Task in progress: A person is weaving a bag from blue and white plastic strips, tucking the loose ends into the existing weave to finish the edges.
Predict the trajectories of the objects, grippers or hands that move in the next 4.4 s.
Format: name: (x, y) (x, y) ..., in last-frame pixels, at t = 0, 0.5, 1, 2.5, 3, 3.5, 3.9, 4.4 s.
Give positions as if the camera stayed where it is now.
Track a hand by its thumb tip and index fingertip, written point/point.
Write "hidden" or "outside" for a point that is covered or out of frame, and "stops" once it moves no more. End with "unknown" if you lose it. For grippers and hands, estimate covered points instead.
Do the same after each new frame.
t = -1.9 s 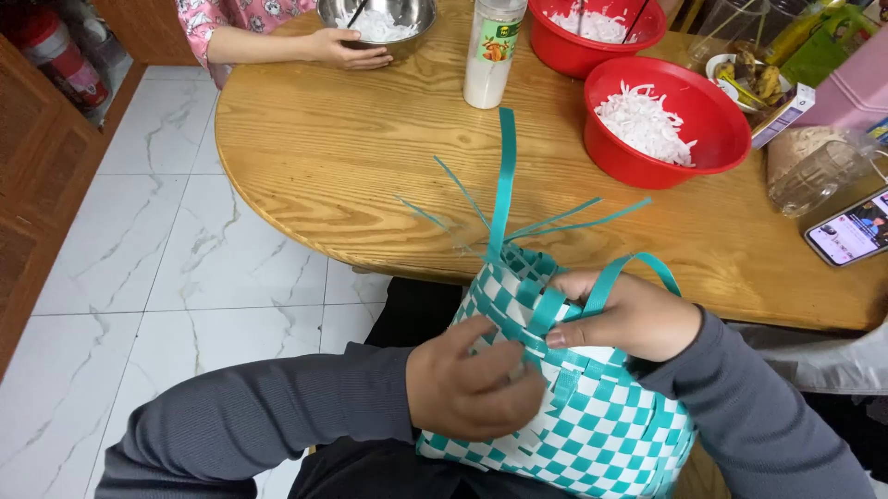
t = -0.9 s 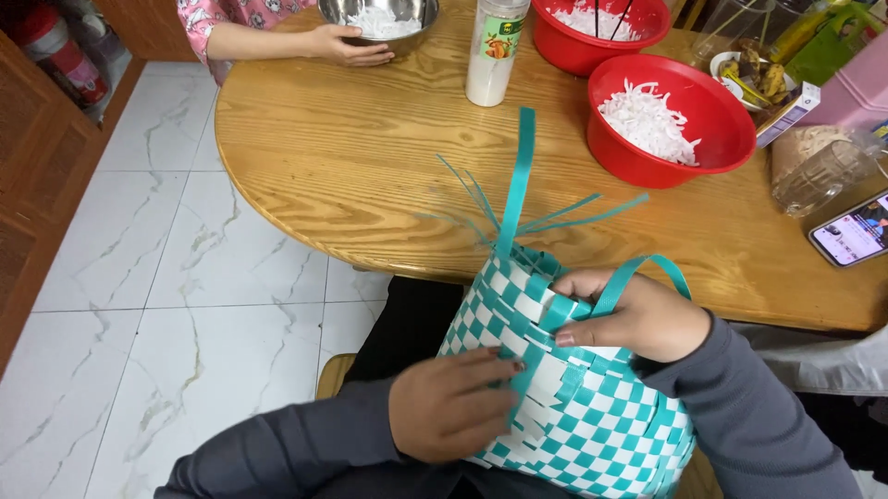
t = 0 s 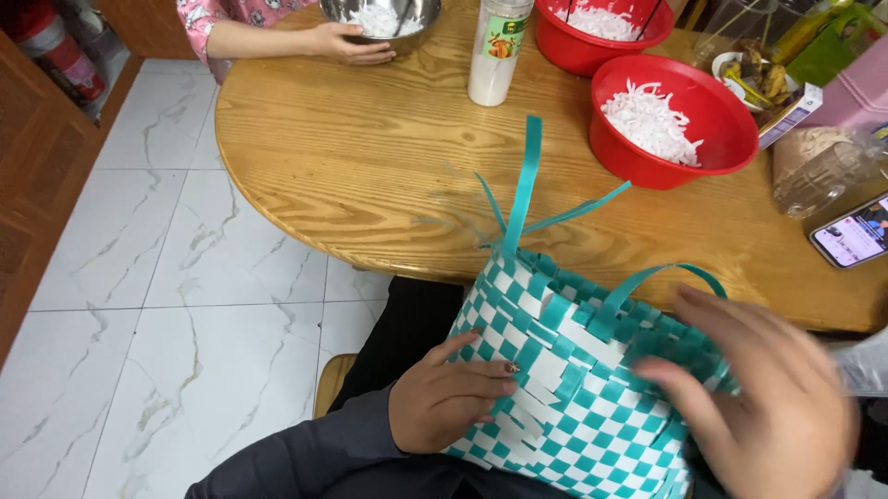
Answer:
left hand: (501, 409)/(504, 399) (492, 390)/(500, 385) (523, 393)/(529, 352) (513, 382)/(513, 368) (511, 388)/(517, 370) (514, 385)/(519, 374) (562, 361)/(551, 354) (552, 364)/(531, 367)
right hand: (635, 370)/(679, 303) (550, 360)/(563, 345) (558, 393)/(575, 359) (561, 385)/(559, 376) (560, 378)/(559, 371) (563, 393)/(549, 383) (558, 421)/(543, 411) (555, 420)/(554, 422)

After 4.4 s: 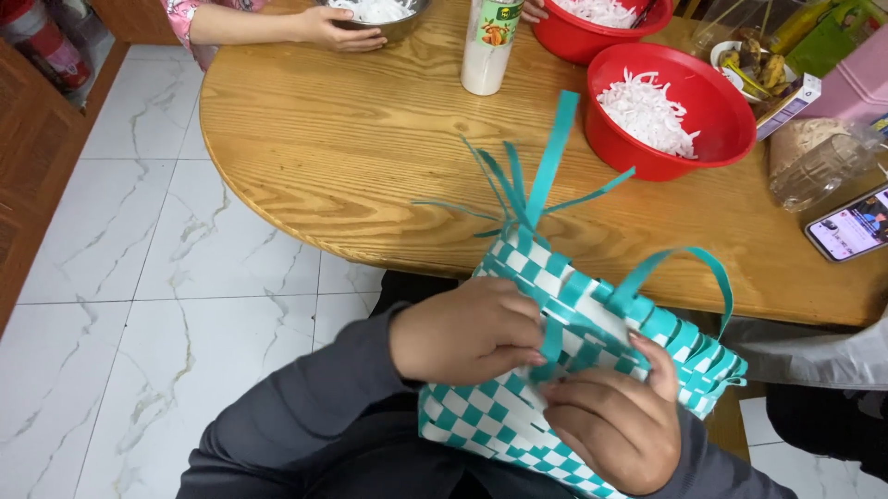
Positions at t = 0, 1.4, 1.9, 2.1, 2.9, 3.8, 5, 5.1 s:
left hand: (545, 359)/(523, 362) (553, 342)/(562, 341) (530, 344)/(518, 343) (531, 353)/(517, 353) (533, 380)/(512, 372) (546, 356)/(561, 352) (513, 391)/(511, 384) (524, 421)/(506, 384)
right hand: (548, 416)/(547, 417) (568, 382)/(610, 348) (578, 332)/(620, 287) (597, 354)/(643, 339) (579, 371)/(614, 362) (575, 372)/(594, 361) (605, 363)/(586, 357) (605, 362)/(578, 350)

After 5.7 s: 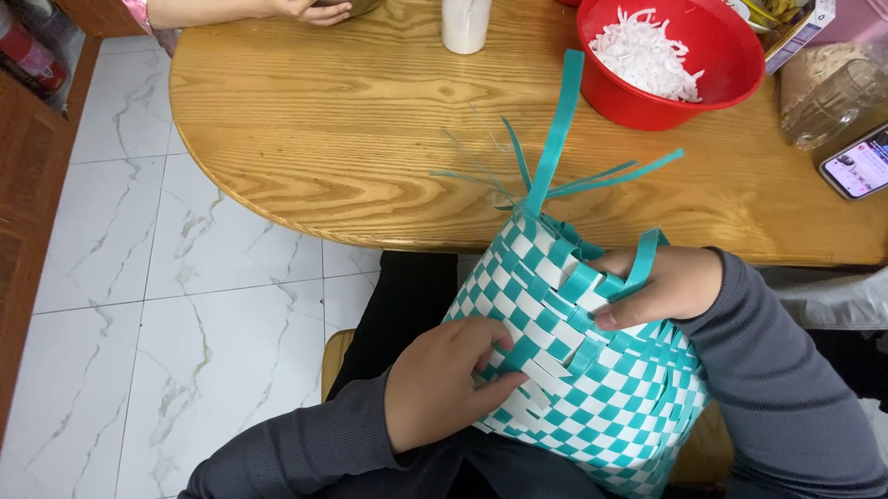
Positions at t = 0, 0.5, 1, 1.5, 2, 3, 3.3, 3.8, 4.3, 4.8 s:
teal and white woven bag: (573, 353) (573, 351) (574, 354) (571, 351) (583, 350) (569, 343) (568, 342) (564, 342) (558, 339) (557, 339)
left hand: (522, 380)/(506, 352) (512, 371)/(502, 364) (518, 388)/(508, 390) (522, 364)/(518, 333) (537, 355)/(569, 343) (538, 337)/(535, 330) (519, 344)/(521, 349) (515, 352)/(522, 352) (512, 344)/(513, 309) (499, 345)/(495, 311)
right hand: (600, 326)/(573, 311) (596, 321)/(576, 307) (597, 322)/(588, 315) (616, 306)/(678, 273) (561, 381)/(592, 310) (533, 366)/(549, 291) (534, 371)/(551, 291) (531, 377)/(549, 291) (534, 345)/(534, 319) (535, 341)/(536, 323)

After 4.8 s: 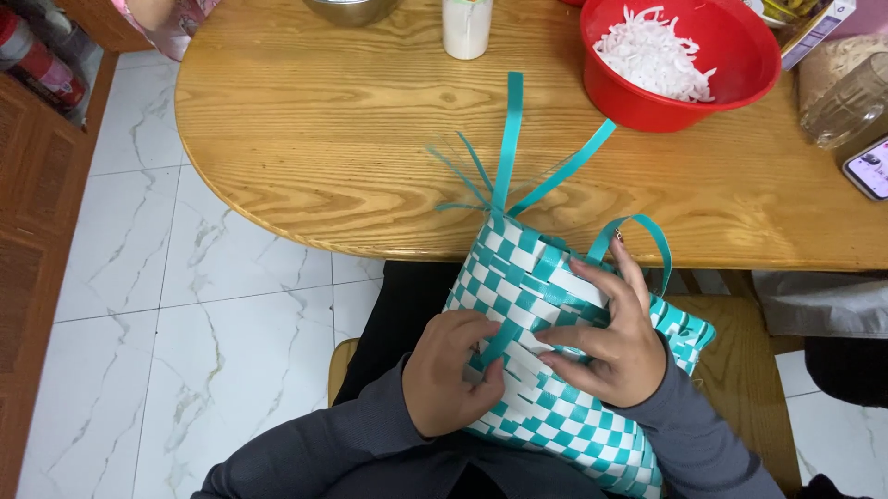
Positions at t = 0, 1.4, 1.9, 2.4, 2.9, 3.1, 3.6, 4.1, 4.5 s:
left hand: (499, 360)/(494, 326) (502, 354)/(540, 344) (504, 356)/(540, 345) (513, 354)/(544, 351) (501, 355)/(536, 342) (523, 344)/(553, 333) (525, 355)/(523, 364) (501, 361)/(513, 363) (502, 360)/(512, 359)
right hand: (537, 356)/(538, 338) (568, 330)/(562, 324) (571, 331)/(564, 321) (577, 327)/(579, 316) (568, 335)/(576, 318) (572, 337)/(583, 316) (572, 354)/(574, 339) (584, 355)/(585, 348) (594, 350)/(595, 348)

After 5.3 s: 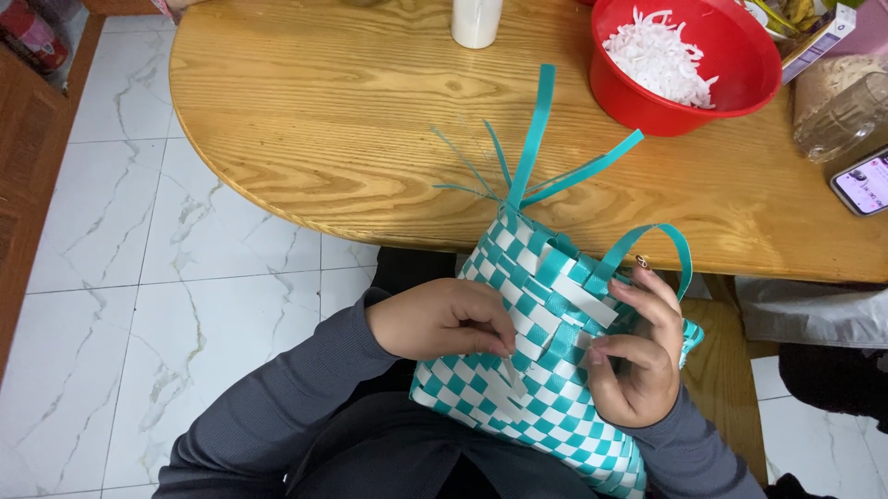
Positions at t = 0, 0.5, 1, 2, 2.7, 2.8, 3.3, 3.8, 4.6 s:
teal and white woven bag: (548, 351) (549, 350) (551, 353) (556, 354) (563, 352) (564, 351) (563, 356) (570, 351) (568, 345)
left hand: (503, 352)/(516, 352) (504, 351)/(516, 351) (494, 315)/(503, 282) (521, 368)/(504, 332) (507, 362)/(483, 349) (508, 361)/(484, 350) (526, 365)/(548, 348) (511, 332)/(497, 328) (503, 315)/(512, 321)
right hand: (600, 344)/(601, 345) (601, 345)/(598, 342) (580, 361)/(558, 351) (573, 360)/(570, 351) (546, 368)/(547, 351) (560, 349)/(553, 346) (550, 360)/(565, 356) (539, 328)/(545, 268) (540, 309)/(548, 262)

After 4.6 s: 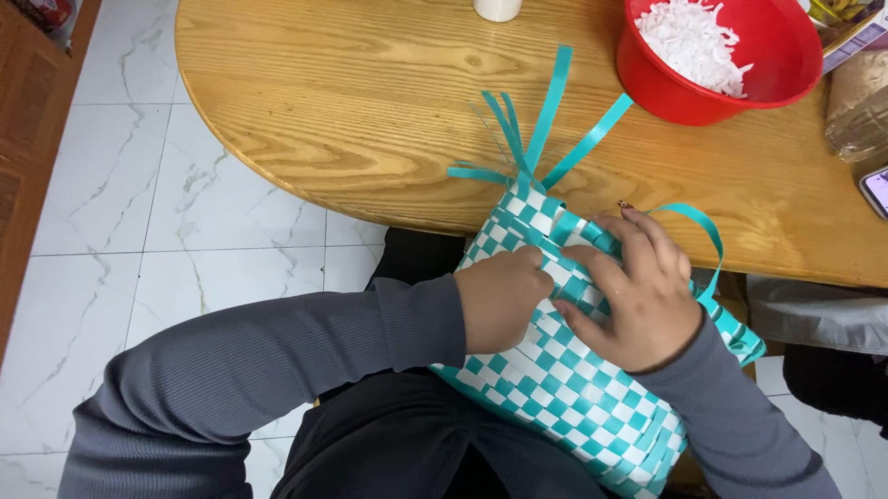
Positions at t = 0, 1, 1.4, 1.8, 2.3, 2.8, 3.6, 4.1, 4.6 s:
left hand: (515, 304)/(524, 310) (532, 291)/(528, 288) (500, 346)/(513, 339) (505, 353)/(504, 352) (503, 355)/(491, 356) (496, 331)/(494, 337) (509, 324)/(504, 312) (510, 345)/(499, 288) (524, 343)/(487, 313)
right hand: (557, 301)/(568, 253) (551, 301)/(561, 245) (537, 338)/(572, 260) (529, 354)/(561, 272) (517, 383)/(553, 272) (509, 352)/(544, 269) (518, 331)/(547, 257) (520, 362)/(554, 260) (519, 362)/(554, 277)

